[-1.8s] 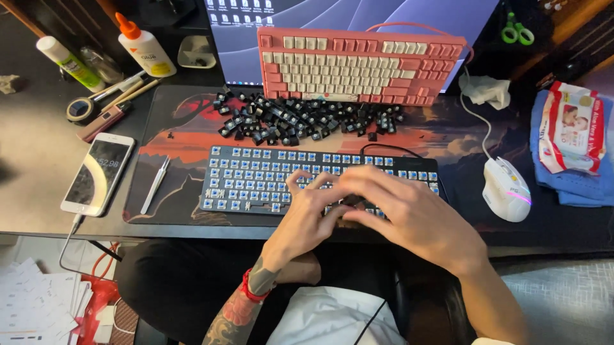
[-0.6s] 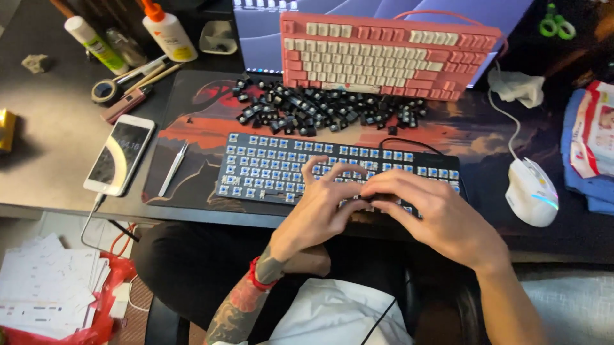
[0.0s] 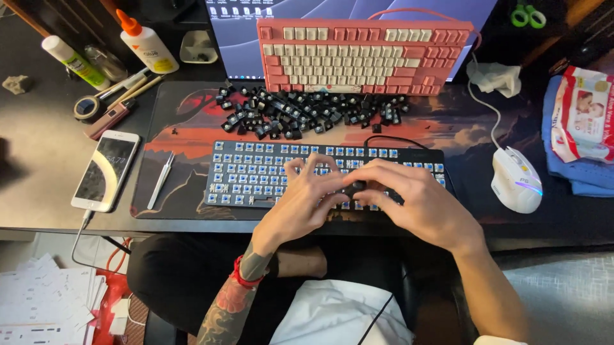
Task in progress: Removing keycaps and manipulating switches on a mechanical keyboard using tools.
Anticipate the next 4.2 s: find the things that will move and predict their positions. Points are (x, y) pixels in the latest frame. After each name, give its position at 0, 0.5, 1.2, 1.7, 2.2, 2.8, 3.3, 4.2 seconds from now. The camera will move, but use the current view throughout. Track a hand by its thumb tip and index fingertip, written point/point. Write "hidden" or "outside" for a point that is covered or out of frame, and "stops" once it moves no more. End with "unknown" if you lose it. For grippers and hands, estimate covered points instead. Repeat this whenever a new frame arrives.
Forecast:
black mechanical keyboard without keycaps: (327, 177) (328, 179) (284, 188) (282, 188) (279, 188) stops
black-handled screwdriver: (355, 188) (484, 178) (201, 121) (179, 124) (177, 106) (382, 145) (384, 152) (354, 177)
left hand: (346, 196)/(355, 193) (335, 217)/(339, 151) (293, 232)/(294, 164) (290, 233)/(289, 169) (288, 232)/(287, 164) (313, 229)/(321, 194) (318, 222)/(325, 196) (318, 220)/(324, 194)
right hand: (357, 197)/(344, 179) (512, 145)/(506, 140) (203, 128)/(196, 122) (182, 129)/(176, 121) (182, 117)/(183, 108) (364, 156)/(363, 152) (365, 162)/(367, 165) (349, 179)/(353, 184)

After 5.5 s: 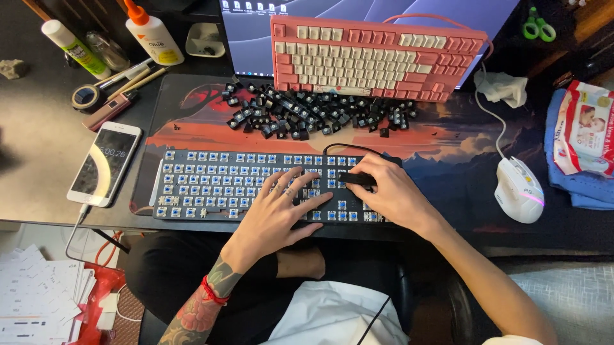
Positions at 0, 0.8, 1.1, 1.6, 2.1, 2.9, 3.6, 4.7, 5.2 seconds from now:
black-handled screwdriver: (358, 179) (354, 186) (349, 191) (361, 193) (353, 190) (349, 194) (350, 196) (391, 164) (383, 167)
right hand: (353, 184)/(350, 178) (353, 191)/(355, 186) (352, 194)/(355, 188) (358, 193)/(357, 191) (358, 193)/(358, 187) (351, 201)/(355, 187) (353, 198)/(357, 193) (376, 168)/(371, 164) (370, 170)/(364, 169)

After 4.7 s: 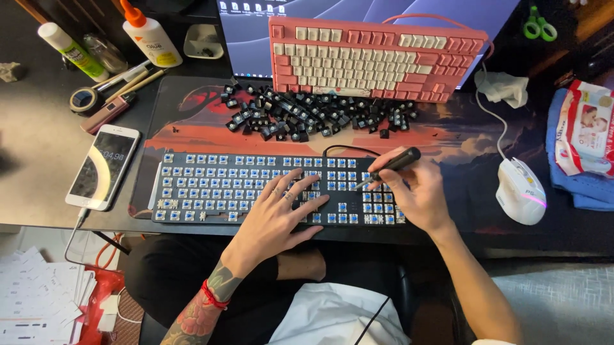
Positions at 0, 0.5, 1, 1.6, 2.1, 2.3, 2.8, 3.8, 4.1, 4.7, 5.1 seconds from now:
black-handled screwdriver: (391, 166) (383, 169) (380, 173) (356, 169) (361, 179) (354, 189) (357, 201) (351, 190) (356, 186) (361, 191) (366, 194)
white wired gaming mouse: (521, 192) (521, 192) (521, 192) (521, 192) (517, 186) (508, 186) (507, 192) (510, 190) (509, 192) (510, 191) (527, 188)
left hand: (322, 225)/(326, 199) (321, 225)/(325, 201) (322, 225)/(324, 200) (378, 178)/(375, 165) (365, 183)/(375, 172) (385, 200)/(373, 179) (387, 200)/(382, 190) (371, 189)/(375, 181) (365, 193)/(375, 186) (370, 196)/(374, 192) (376, 199)/(373, 200)
right hand: (376, 170)/(371, 166) (370, 172)/(364, 171) (361, 178)/(360, 173) (347, 192)/(359, 172) (510, 190)/(518, 159) (503, 187)/(505, 166) (500, 196)/(500, 174) (499, 195)/(504, 168) (499, 197)/(500, 171) (498, 199)/(498, 172) (508, 194)/(516, 170)

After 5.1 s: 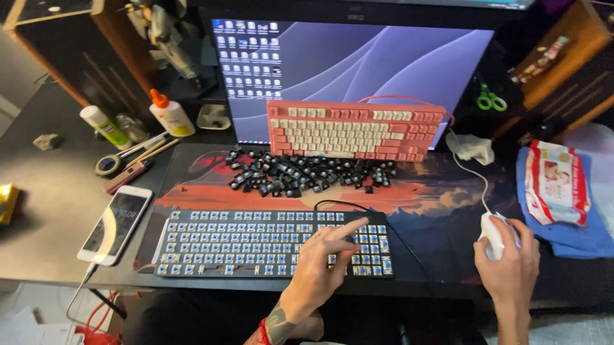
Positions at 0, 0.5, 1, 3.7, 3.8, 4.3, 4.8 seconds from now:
black-handled screwdriver: (345, 242) (336, 244) (336, 234) (358, 242) (357, 241) (348, 239) (336, 227)
white wired gaming mouse: (496, 236) (495, 236) (493, 235) (504, 253) stops
left hand: (355, 248)/(352, 248) (357, 245)/(339, 239) (345, 239)/(346, 228) (367, 247)/(359, 224) (367, 249)/(348, 219) (349, 254)/(343, 200) (317, 238)/(332, 227)
right hand: (487, 242)/(490, 219) (484, 243)/(487, 220) (486, 242)/(491, 213) outside (290, 64)/(326, 23) (357, 245)/(346, 229) (346, 230)/(356, 219)

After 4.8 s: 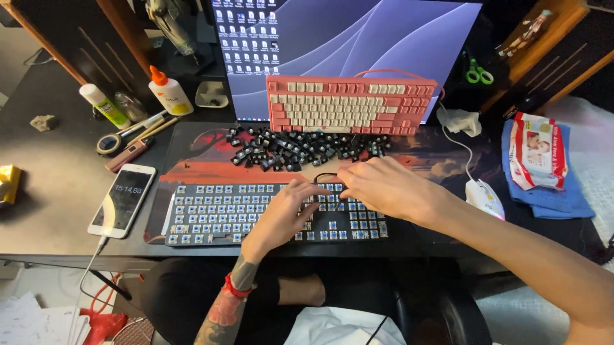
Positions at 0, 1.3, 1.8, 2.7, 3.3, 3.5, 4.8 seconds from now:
black-handled screwdriver: (334, 194) (347, 199) (350, 198) (348, 195) stops
left hand: (316, 205)/(329, 193) (348, 203)/(356, 198) (351, 201)/(354, 199) (350, 201)/(359, 194) (347, 198)/(354, 194) (360, 206)/(357, 189) (355, 203)/(355, 192)
right hand: (343, 195)/(352, 185) (376, 201)/(348, 193) (356, 213)/(348, 188) (371, 200)/(351, 192) (369, 204)/(345, 186) (364, 201)/(360, 192) (349, 202)/(351, 191)

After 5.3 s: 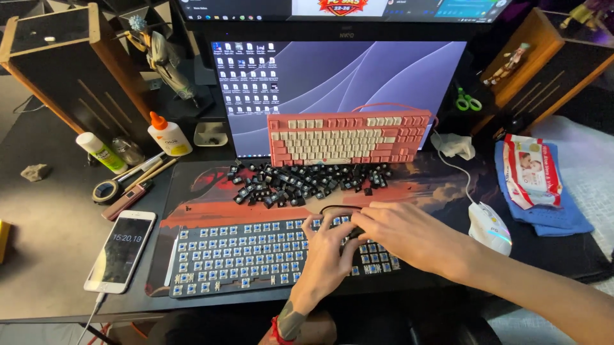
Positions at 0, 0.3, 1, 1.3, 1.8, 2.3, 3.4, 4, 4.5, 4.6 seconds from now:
black-handled screwdriver: (354, 233) (353, 228) (357, 227) (356, 230) (413, 227) (421, 234) (411, 219) stops
left hand: (361, 238)/(366, 233) (362, 237)/(353, 229) (333, 261)/(334, 230) (349, 284)/(343, 237) (350, 279)/(348, 243) (347, 282)/(347, 244) (190, 192)/(198, 196) (180, 211)/(186, 211) (186, 207)/(182, 206) (181, 208)/(186, 202)
right hand: (369, 240)/(361, 230) (351, 237)/(372, 224) (356, 239)/(355, 218) (358, 239)/(355, 220) (394, 227)/(414, 237) (422, 240)/(432, 235) (414, 228)/(414, 216) stops

